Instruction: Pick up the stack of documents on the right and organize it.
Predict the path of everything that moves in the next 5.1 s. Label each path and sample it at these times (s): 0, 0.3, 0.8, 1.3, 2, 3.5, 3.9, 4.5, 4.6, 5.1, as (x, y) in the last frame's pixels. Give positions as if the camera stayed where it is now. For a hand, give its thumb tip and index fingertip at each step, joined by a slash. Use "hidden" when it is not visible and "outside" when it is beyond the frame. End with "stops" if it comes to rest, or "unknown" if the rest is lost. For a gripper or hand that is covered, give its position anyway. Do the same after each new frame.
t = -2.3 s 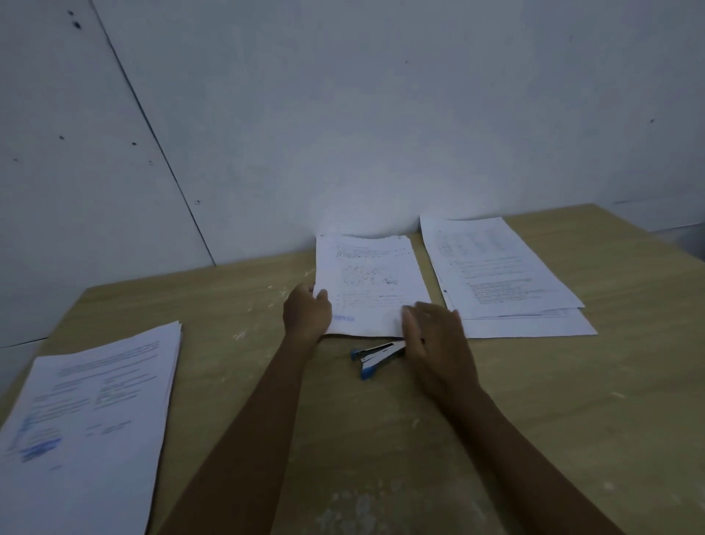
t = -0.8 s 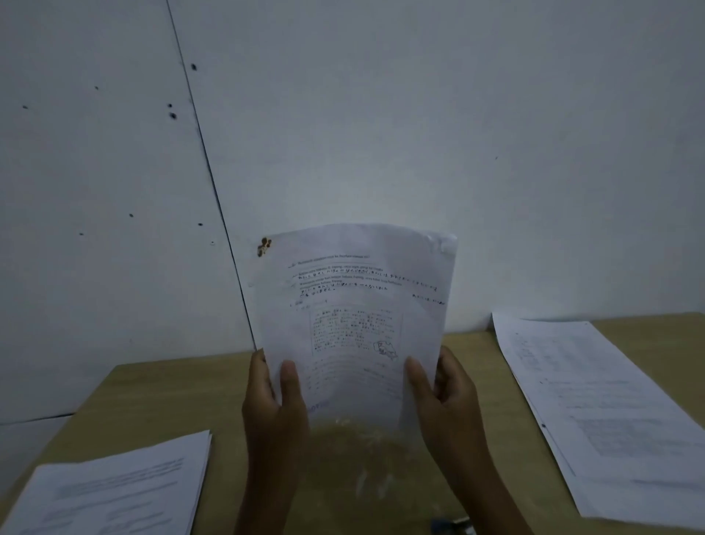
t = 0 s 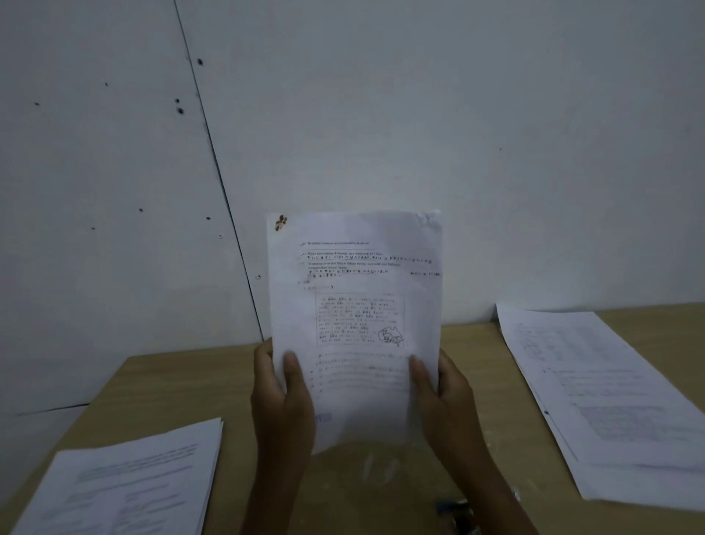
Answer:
stamped worksheet stack with stained corner: (357, 331) (368, 361) (442, 534) outside outside outside outside outside outside outside
small silver and blue stapler: (456, 514) (456, 514) (456, 514) (456, 514) (456, 514) (480, 511) (498, 462) (489, 478) (506, 486) (549, 502)
left hand: (290, 352)/(293, 344) (282, 365)/(284, 349) (334, 461)/(343, 442) outside outside outside/(481, 478) (514, 490)/(503, 467) (518, 517)/(508, 473) (533, 522)/(535, 487) outside/(585, 503)
right hand: (413, 359)/(406, 353) (430, 378)/(422, 369) (562, 453)/(549, 434) outside/(660, 511) outside/(574, 520) outside outside outside outside (601, 533)/outside

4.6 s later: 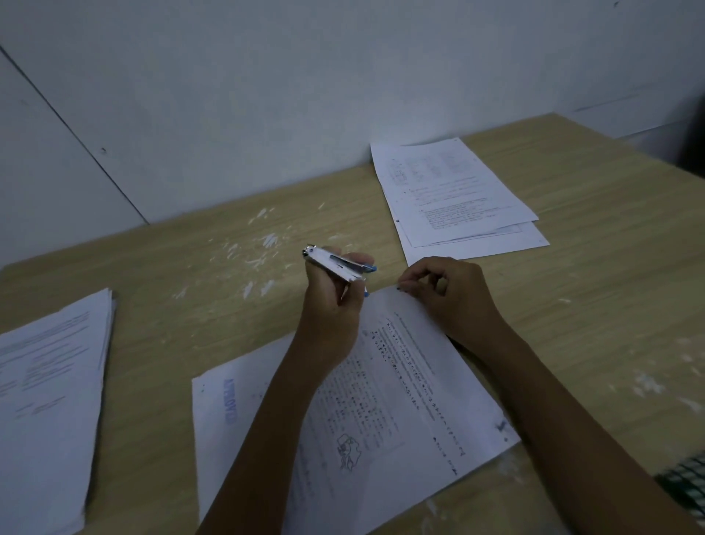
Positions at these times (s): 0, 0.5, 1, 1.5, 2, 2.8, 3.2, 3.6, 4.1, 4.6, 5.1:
small silver and blue stapler: (338, 266) (365, 266) (368, 267) (370, 266) (370, 267) (370, 270) (332, 256) (340, 280) stops
left hand: (353, 281)/(348, 255) (382, 284)/(379, 254) (386, 278)/(379, 255) (383, 277)/(378, 254) (383, 277)/(378, 255) (388, 275)/(378, 262) (334, 263)/(329, 248) (340, 283)/(335, 261) (384, 302)/(375, 289) (390, 316)/(370, 282) (395, 316)/(382, 298)
right hand: (404, 283)/(401, 285) (403, 277)/(402, 279) (400, 275)/(398, 275) (400, 276)/(397, 276) (400, 276)/(397, 278) (400, 278)/(398, 279) (402, 278)/(401, 279) (402, 280)/(401, 281) (406, 279)/(403, 279) (403, 289)/(411, 270) (406, 304)/(408, 282)

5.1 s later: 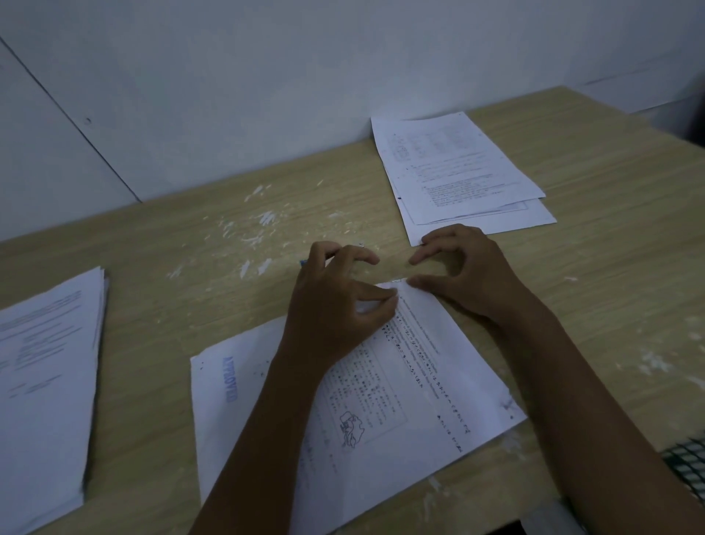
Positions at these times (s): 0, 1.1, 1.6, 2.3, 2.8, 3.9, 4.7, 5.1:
stamped worksheet stack with stained corner: (339, 395) (339, 395) (339, 395) (339, 396) (329, 373) outside (11, 418) (11, 418)
left hand: (398, 295)/(384, 276) (403, 296)/(389, 294) (404, 297)/(394, 280) (387, 281)/(387, 268) (339, 227)/(337, 238) outside (17, 356)/outside (226, 274)/(210, 236)
right hand: (408, 282)/(411, 260) (416, 281)/(403, 271) (418, 281)/(405, 270) (406, 277)/(407, 268) (417, 233)/(404, 250) (19, 351)/(28, 334) (75, 335)/(86, 295) (289, 245)/(296, 214)

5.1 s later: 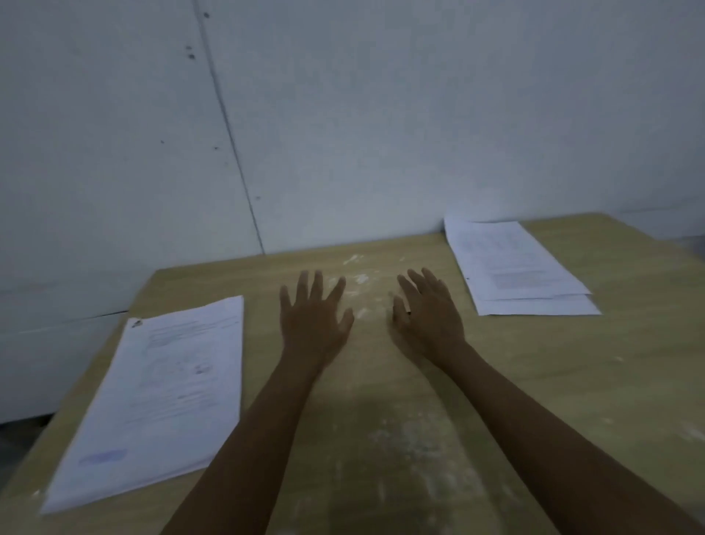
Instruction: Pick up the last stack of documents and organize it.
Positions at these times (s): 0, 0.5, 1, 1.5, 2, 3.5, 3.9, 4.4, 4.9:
worksheet stack with printed table: (512, 266) (512, 266) (497, 273) (496, 273) (451, 236) (356, 224) (354, 226) (362, 230) (360, 243)
left hand: (350, 310)/(340, 283) (476, 291)/(466, 269) (480, 264)/(466, 259) (475, 254)/(470, 261) (431, 221)/(426, 214) (313, 227)/(312, 224) (315, 235)/(295, 231) (319, 228)/(315, 221) (313, 229)/(306, 221)
right hand: (399, 297)/(402, 277) (529, 309)/(536, 291) (521, 308)/(526, 292) (524, 307)/(527, 290) (526, 260)/(535, 246) (398, 226)/(399, 220) (392, 230)/(394, 218) (400, 228)/(400, 219) (394, 234)/(393, 229)

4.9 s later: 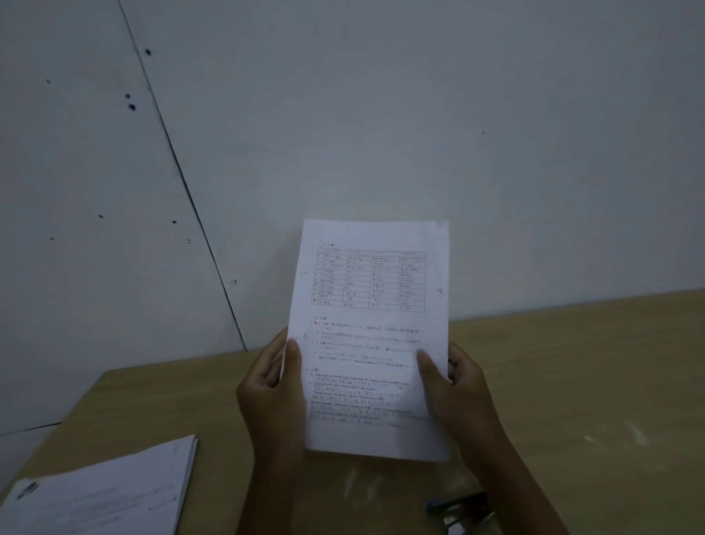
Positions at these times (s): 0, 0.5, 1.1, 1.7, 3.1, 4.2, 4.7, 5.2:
worksheet stack with printed table: (371, 331) (429, 371) outside outside outside outside outside outside
left hand: (294, 345)/(286, 329) (340, 341)/(342, 325) (473, 499)/(482, 485) outside outside outside outside outside/(461, 490)
right hand: (420, 351)/(418, 340) (557, 349)/(528, 344) (646, 431)/(623, 417) (615, 513)/(604, 497) outside/(630, 522) outside/(631, 521) outside/(631, 529) outside

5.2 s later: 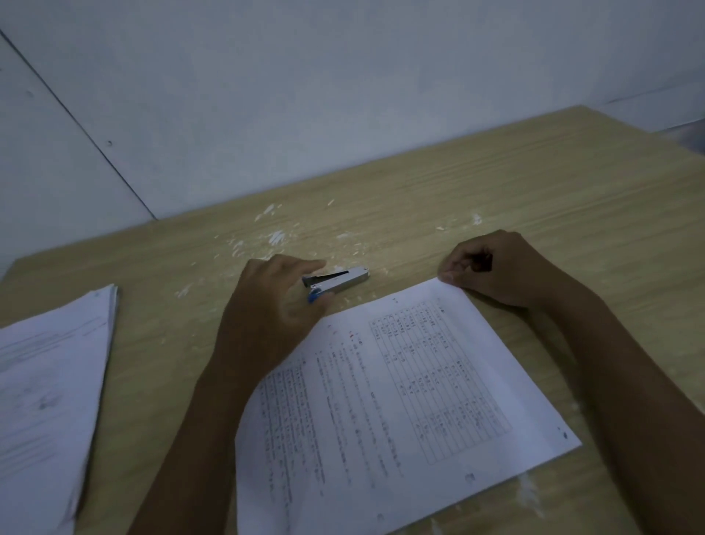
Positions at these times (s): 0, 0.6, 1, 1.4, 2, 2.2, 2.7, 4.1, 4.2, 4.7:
worksheet stack with printed table: (381, 406) (378, 400) (375, 396) (377, 397) (377, 396) (377, 395) (380, 397) (394, 405) (396, 405) (381, 395)
small silver and blue stapler: (336, 282) (383, 228) (401, 241) (385, 244) (424, 249) (420, 249) (421, 249) (420, 248) (419, 248) (403, 234)
left hand: (330, 293)/(320, 264) (379, 244)/(375, 232) (401, 238)/(400, 225) (387, 259)/(386, 232) (435, 256)/(427, 237) (428, 254)/(422, 238) (427, 254)/(422, 237) (427, 261)/(428, 242) (426, 260)/(426, 239) (402, 234)/(411, 232)
right hand: (444, 279)/(444, 275) (443, 278)/(444, 273) (448, 277)/(445, 275) (448, 275)/(447, 274) (447, 267)/(446, 267) stops

